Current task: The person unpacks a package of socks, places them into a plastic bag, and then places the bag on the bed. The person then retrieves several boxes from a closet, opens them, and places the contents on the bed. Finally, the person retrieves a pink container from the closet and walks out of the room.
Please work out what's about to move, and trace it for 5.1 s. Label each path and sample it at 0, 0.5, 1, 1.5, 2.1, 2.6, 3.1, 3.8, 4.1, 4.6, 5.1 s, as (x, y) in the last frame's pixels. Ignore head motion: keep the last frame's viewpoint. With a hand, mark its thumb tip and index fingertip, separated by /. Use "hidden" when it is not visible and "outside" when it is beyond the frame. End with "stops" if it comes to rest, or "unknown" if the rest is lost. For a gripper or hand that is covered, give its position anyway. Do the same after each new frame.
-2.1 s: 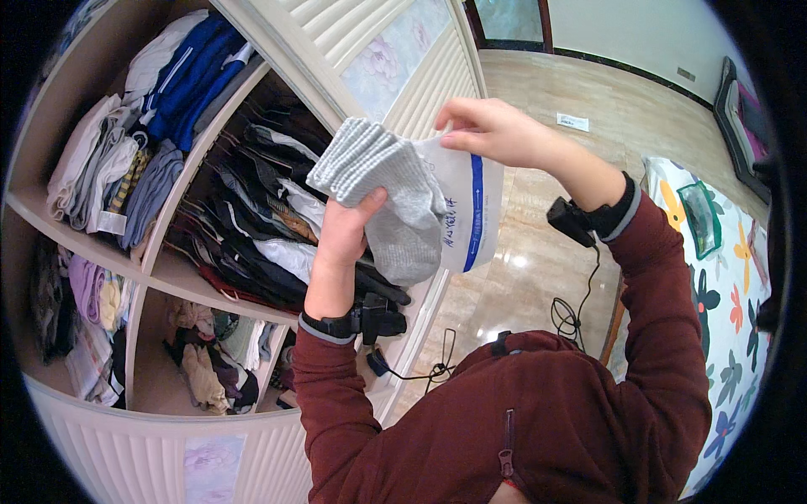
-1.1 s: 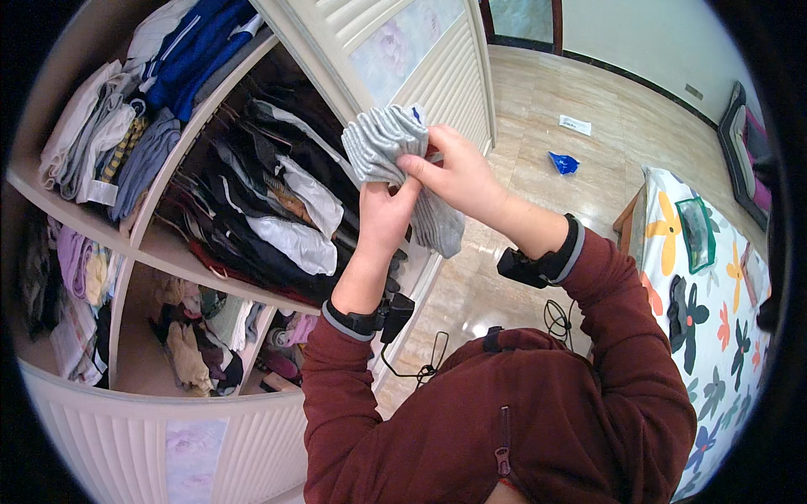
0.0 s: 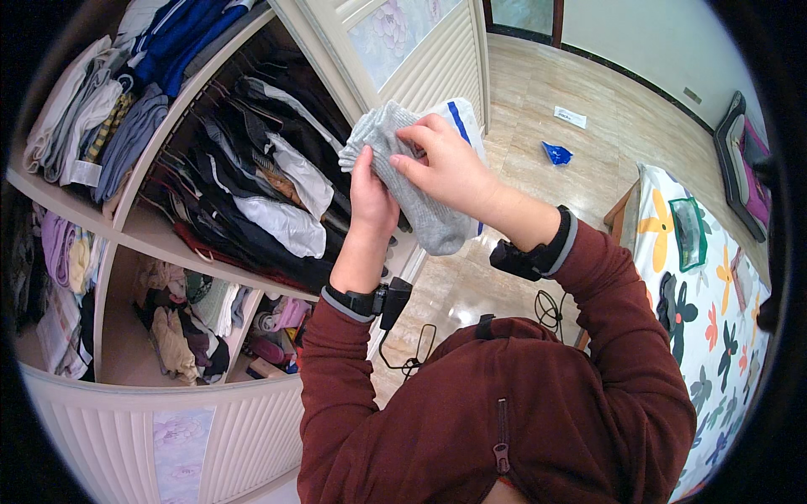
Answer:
stack of light gray socks: (410, 183) (401, 178) (381, 167) (379, 160) (447, 164) (574, 214) (653, 203) (681, 187) (677, 143) (678, 147) (696, 136)
pair of light gray socks: (422, 189) (437, 142) (493, 123) (497, 118) (466, 172) (577, 219) (650, 224) (680, 191) hidden hidden hidden
translucent plastic bag with blue stripe: (459, 132) (457, 175) (417, 141) (408, 121) (487, 145) (617, 212) (675, 219) (707, 217) (703, 174) (664, 152) (712, 157)
left hand: (367, 145)/(394, 126) (357, 159)/(380, 136) (332, 162)/(355, 135) (341, 159)/(362, 131) (448, 174)/(462, 152) (565, 212)/(568, 189) (644, 218)/(646, 198) (679, 189)/(682, 185) (674, 151)/(679, 147) (669, 153)/(680, 156) (691, 142)/(700, 142)
right hand: (397, 161)/(405, 135) (446, 112)/(439, 108) (531, 86)/(504, 81) (530, 81)/(509, 74) (433, 171)/(429, 149) (599, 207)/(601, 193) (667, 231)/(673, 218) (689, 196)/(696, 187) (685, 142)/(688, 139) (679, 148)/(691, 142) (701, 140)/(708, 130)

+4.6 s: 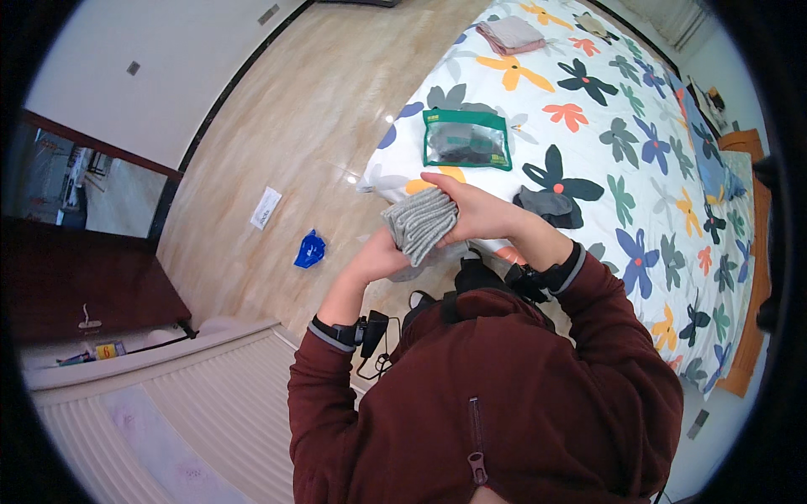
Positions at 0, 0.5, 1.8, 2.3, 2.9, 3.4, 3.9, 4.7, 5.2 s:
stack of light gray socks: (421, 224) (427, 188) (397, 217) (397, 192) (399, 188) (403, 182) (407, 167) (415, 212) (416, 189)
translucent plastic bag with blue stripe: (422, 262) (465, 148) (332, 115) (333, 114) (321, 104) (344, 95) (389, 109) (397, 140) (386, 108)
left hand: (428, 254)/(430, 214) (426, 198)/(427, 162) (303, 119)/(244, 131) (297, 114)/(237, 123) (303, 110)/(241, 117) (321, 113)/(265, 121) (330, 129)/(281, 124) (356, 143)/(361, 125) (355, 149)/(348, 120)
right hand: (436, 247)/(418, 180) (450, 200)/(433, 151) (428, 209)/(398, 192) (424, 193)/(400, 168) (422, 190)/(402, 163) (420, 188)/(400, 148) (432, 171)/(416, 143) (445, 200)/(422, 188) (414, 170)/(394, 150)

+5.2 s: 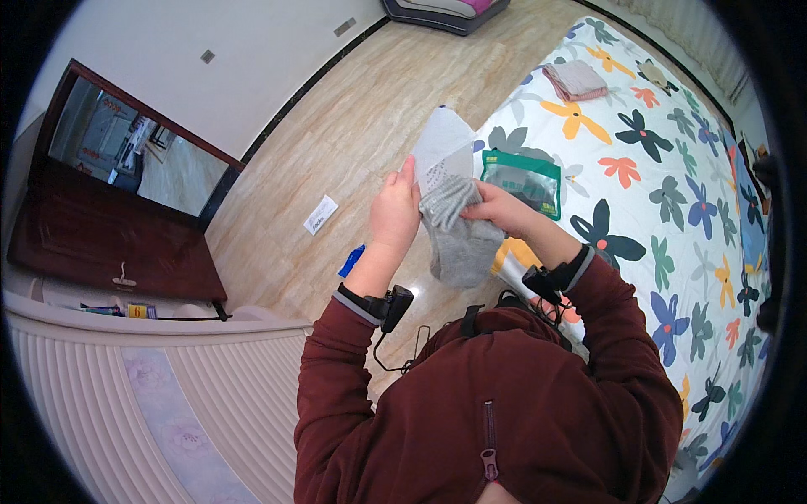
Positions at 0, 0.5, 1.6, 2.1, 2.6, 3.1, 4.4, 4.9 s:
stack of light gray socks: (460, 232) (460, 229) (472, 215) (464, 221) (470, 266) (469, 214) (465, 201) (488, 193)
translucent plastic bag with blue stripe: (444, 151) (422, 166) (455, 164) (445, 243) (415, 258) (439, 208) (444, 204) (469, 196)
left hand: (411, 185)/(408, 157) (436, 197)/(432, 164) (439, 209)/(443, 182) (439, 202)/(439, 190) (456, 232)/(459, 220) (445, 235)/(445, 220) (465, 239)/(465, 228) (481, 245)/(478, 227)
right hand: (460, 215)/(446, 192) (456, 182)/(451, 184) (483, 173)/(466, 175) (488, 179)/(455, 190) (469, 234)/(456, 238) (476, 210)/(476, 198) (476, 198)/(456, 205) (462, 215)/(451, 214)

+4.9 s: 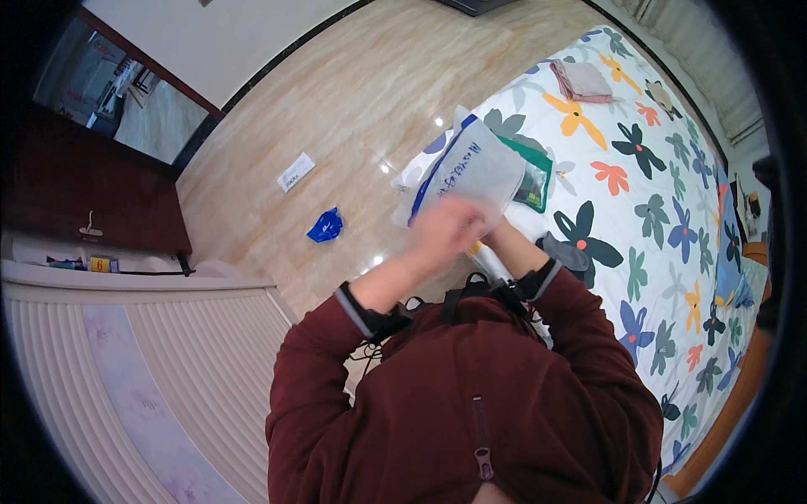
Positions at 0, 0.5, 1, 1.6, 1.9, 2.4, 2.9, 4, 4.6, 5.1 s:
stack of light gray socks: (485, 174) (425, 182) (408, 206) (426, 206) (474, 179) hidden hidden hidden hidden hidden
translucent plastic bag with blue stripe: (467, 174) (419, 187) (411, 208) (434, 209) (478, 187) (533, 195) (520, 153) stops
bunch of dark gray and black socks: (531, 183) (531, 183) (531, 183) (531, 183) (531, 183) (531, 183) (531, 183) (521, 180) (521, 168) (509, 189)
left hand: (473, 228)/(473, 208) (376, 176)/(409, 166) (365, 188)/(390, 179) (395, 182)/(419, 178) (423, 168)/(447, 163) (508, 197)/(507, 175) (545, 180)/(542, 180) (489, 153)/(496, 138) (489, 181)/(504, 184) (487, 189)/(506, 193)
right hand: (455, 193)/(442, 189) (416, 218)/(421, 181) (406, 223)/(409, 164) (449, 259)/(444, 230) (526, 216)/(535, 192) (543, 205)/(542, 200) (551, 183)/(554, 183) (528, 326)/(526, 325) (533, 222)/(535, 222) (506, 187)/(511, 181)

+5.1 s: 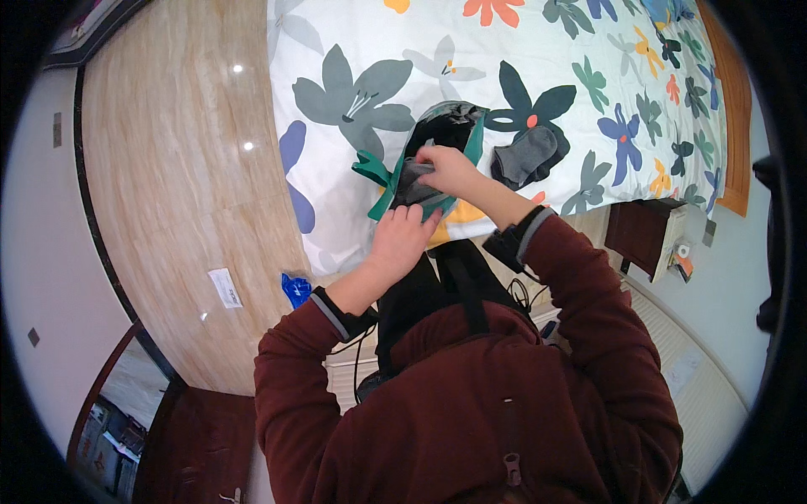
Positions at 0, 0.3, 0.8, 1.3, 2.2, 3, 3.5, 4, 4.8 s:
green and clear zip pouch: (426, 160) (433, 168) (433, 173) (429, 156) (422, 143) (434, 164) (404, 177) (406, 178) (392, 164)
bunch of dark gray and black socks: (422, 170) (430, 178) (430, 178) (423, 170) (422, 145) (432, 160) (416, 186) (417, 194) (397, 158)
left hand: (418, 231)/(440, 210) (421, 235)/(443, 216) (422, 241)/(444, 223) (400, 216)/(425, 198) (391, 205)/(414, 185) (374, 215)/(378, 203) (354, 231)/(357, 219) (352, 230)/(352, 222) (389, 194)/(387, 164)
right hand: (424, 184)/(418, 166) (464, 207)/(459, 199) (444, 189)/(427, 165) (446, 188)/(436, 181) (480, 113)/(476, 101) (506, 151)/(501, 145) (487, 182)/(486, 178) (489, 165)/(482, 148) (481, 151)/(475, 146)

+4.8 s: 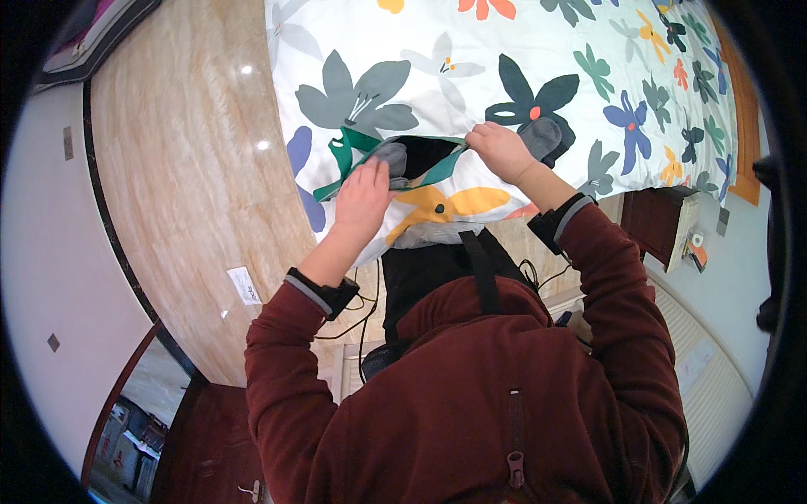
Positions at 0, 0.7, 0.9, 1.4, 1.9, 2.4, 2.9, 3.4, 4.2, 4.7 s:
green and clear zip pouch: (393, 164) (387, 159) (382, 158) (374, 160) (368, 163) (368, 154) (367, 154) (378, 142) (386, 118) (386, 118)
bunch of dark gray and black socks: (397, 159) (413, 151) (377, 161) hidden hidden hidden hidden hidden (393, 127) (393, 127)
left hand: (392, 193)/(388, 165) (413, 179)/(409, 164) (435, 164)/(430, 154) (439, 146)/(436, 141) (438, 146)/(435, 146) (412, 156)/(407, 148) (412, 150)/(407, 144) (401, 147)/(397, 141) (420, 225)/(423, 190) (418, 226)/(417, 221)
right hand: (480, 147)/(474, 143) (477, 142)/(471, 137) (476, 140)/(470, 136) (469, 136)/(466, 133) (456, 144)/(453, 142) (447, 140)/(445, 135) (435, 148)/(433, 145) (427, 146)/(427, 145) (520, 210)/(515, 201) (524, 239)/(520, 231)

